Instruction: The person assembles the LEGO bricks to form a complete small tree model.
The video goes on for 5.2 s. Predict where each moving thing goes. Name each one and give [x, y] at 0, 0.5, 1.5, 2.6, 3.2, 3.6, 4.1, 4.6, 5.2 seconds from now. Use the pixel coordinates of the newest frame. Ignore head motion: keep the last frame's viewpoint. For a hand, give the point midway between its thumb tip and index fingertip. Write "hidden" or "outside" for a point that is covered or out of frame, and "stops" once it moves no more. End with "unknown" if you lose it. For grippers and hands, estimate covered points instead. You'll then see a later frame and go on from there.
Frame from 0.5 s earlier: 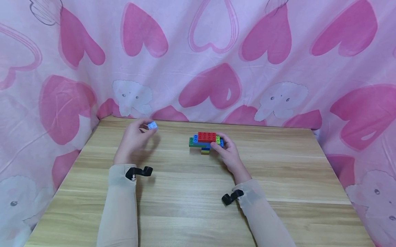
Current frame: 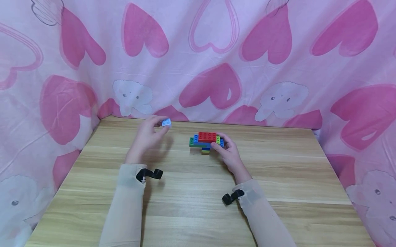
small light blue LEGO brick: [166, 123] [180, 123] [206, 131] stops
left hand: [167, 122] [182, 123] [207, 131] [210, 134] [209, 135] [200, 137] [196, 141] stops
right hand: [213, 138] [213, 138] [213, 138] [213, 138] [213, 138] [215, 138] [221, 141] stops

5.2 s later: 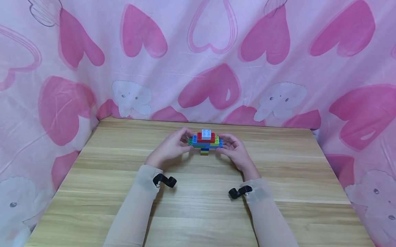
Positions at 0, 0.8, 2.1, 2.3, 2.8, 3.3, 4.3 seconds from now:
left hand: [193, 142] [195, 139] [192, 143] [192, 145] [192, 145] [173, 130] [129, 144]
right hand: [219, 142] [219, 141] [216, 146] [216, 147] [217, 146] [225, 140] [288, 163]

